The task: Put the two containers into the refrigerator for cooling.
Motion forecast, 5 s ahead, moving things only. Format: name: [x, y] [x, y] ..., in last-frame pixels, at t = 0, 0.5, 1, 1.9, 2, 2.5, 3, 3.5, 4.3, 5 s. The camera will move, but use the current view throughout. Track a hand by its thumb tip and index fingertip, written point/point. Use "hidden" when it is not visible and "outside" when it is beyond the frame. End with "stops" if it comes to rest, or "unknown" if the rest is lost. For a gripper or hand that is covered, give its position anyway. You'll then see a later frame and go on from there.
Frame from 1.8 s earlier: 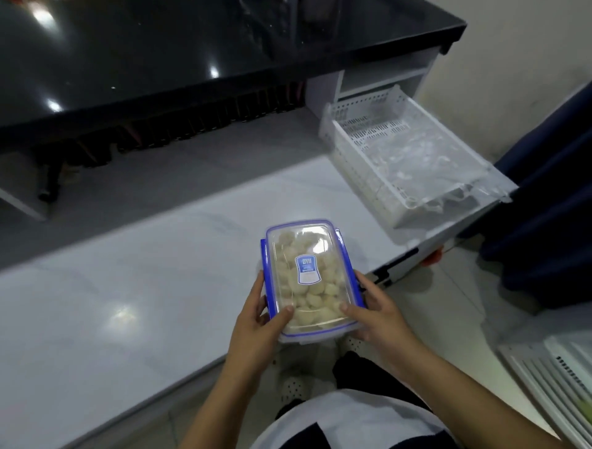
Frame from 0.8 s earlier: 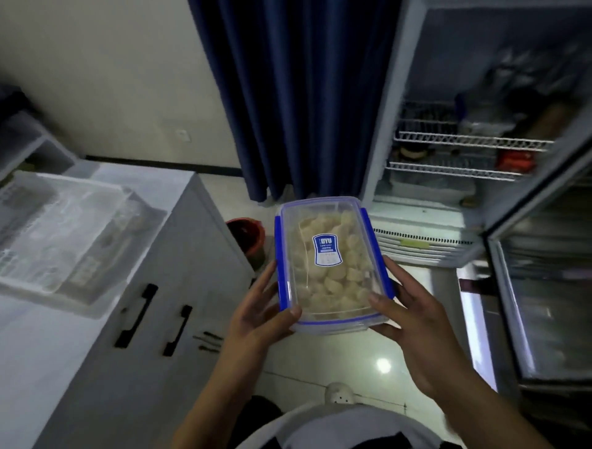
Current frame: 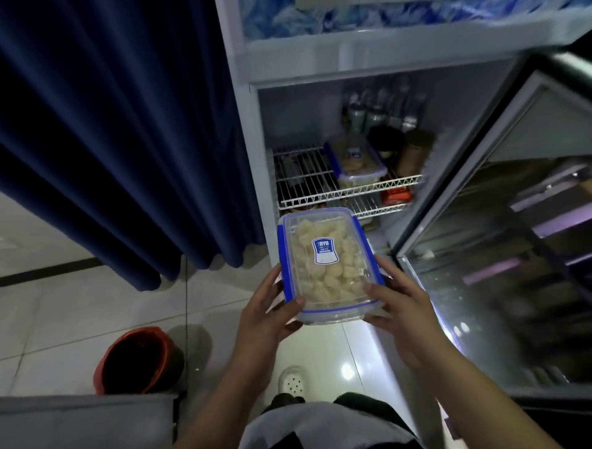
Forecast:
clear food container with blue clips: [327, 262] [319, 196] [312, 175] [306, 166] [305, 165] [306, 171] [306, 171] [306, 171] [306, 171] hidden
glass refrigerator door: [513, 241] [513, 241] [513, 241] [513, 241] [513, 241] [513, 241] [513, 241] [513, 241] [478, 274] [400, 232]
left hand: [302, 296]/[283, 261] [314, 214]/[298, 187] [329, 208]/[322, 177] [329, 211]/[321, 177] [330, 212]/[321, 177] [357, 224]/[345, 190] [455, 263]/[460, 218] outside outside [437, 228]/[434, 175]
right hand: [364, 289]/[371, 255] [343, 205]/[348, 188] [341, 175]/[340, 170] [358, 204]/[359, 174] [360, 206]/[360, 174] [400, 215]/[400, 184] [588, 316]/outside outside outside [462, 234]/[470, 160]

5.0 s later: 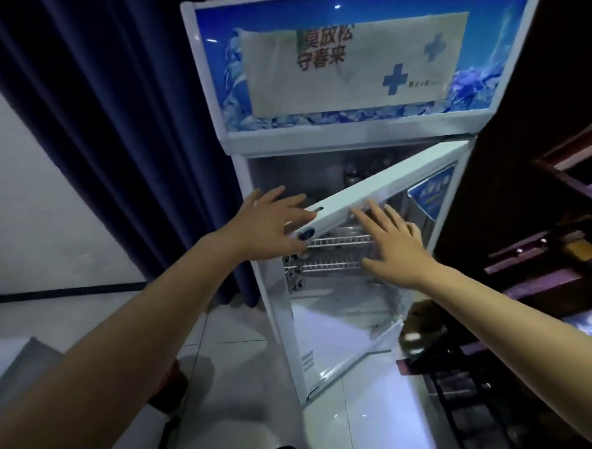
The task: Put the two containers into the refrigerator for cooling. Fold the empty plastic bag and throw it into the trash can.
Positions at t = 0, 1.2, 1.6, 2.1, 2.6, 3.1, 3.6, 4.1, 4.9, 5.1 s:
glass refrigerator door: [361, 273] [338, 219] [322, 211] [322, 211] hidden hidden hidden hidden hidden hidden
left hand: [308, 240]/[318, 209] [275, 217]/[277, 184] [258, 294]/[222, 276] outside outside outside outside outside outside outside
right hand: [358, 258]/[355, 204] [326, 208]/[325, 169] [284, 278]/[271, 263] [152, 405]/[128, 383] outside outside outside outside outside outside

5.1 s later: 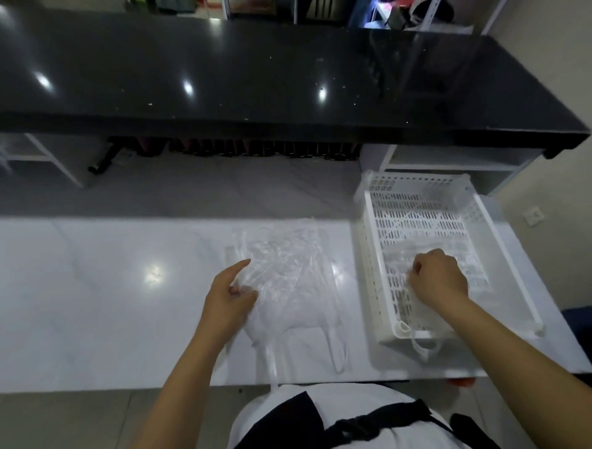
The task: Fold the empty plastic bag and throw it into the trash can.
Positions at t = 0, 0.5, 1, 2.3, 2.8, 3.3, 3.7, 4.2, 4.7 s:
clear plastic bag: [289, 278] [271, 290] [247, 310] [284, 296] [276, 300] [276, 302] [258, 300] [275, 281] [260, 309]
clear plastic bag: [430, 278] [327, 252] [282, 282] [291, 290] [285, 293] [282, 296] [263, 299] [277, 275] [264, 304]
left hand: [255, 288]/[249, 258] [241, 296]/[237, 270] [222, 289]/[211, 270] [282, 275]/[262, 252] [258, 293]/[223, 265] [265, 303]/[222, 280] [240, 302]/[221, 261] [298, 295]/[259, 258] [279, 309]/[263, 280]
right hand: [417, 270]/[417, 276] [300, 232]/[303, 236] [248, 264]/[254, 252] [290, 271]/[293, 245] [284, 276]/[289, 243] [272, 282]/[278, 246] [255, 268]/[251, 254] [279, 223]/[277, 224] [265, 273]/[252, 252]

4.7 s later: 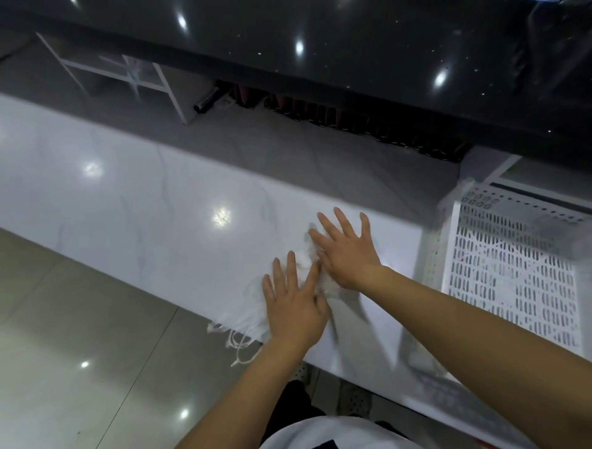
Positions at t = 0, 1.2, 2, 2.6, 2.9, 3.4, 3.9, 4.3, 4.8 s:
clear plastic bag: [301, 282] [303, 295] [398, 305] [540, 446] outside outside outside outside outside
clear plastic bag: [305, 280] [308, 292] [401, 303] [543, 448] outside outside outside outside outside
left hand: [319, 290]/[312, 257] [313, 280]/[314, 275] [397, 290]/[404, 273] [520, 436]/[543, 424] outside outside outside outside outside
right hand: [316, 251]/[311, 226] [334, 253]/[334, 236] [421, 295]/[425, 305] outside/[573, 396] outside outside outside outside outside

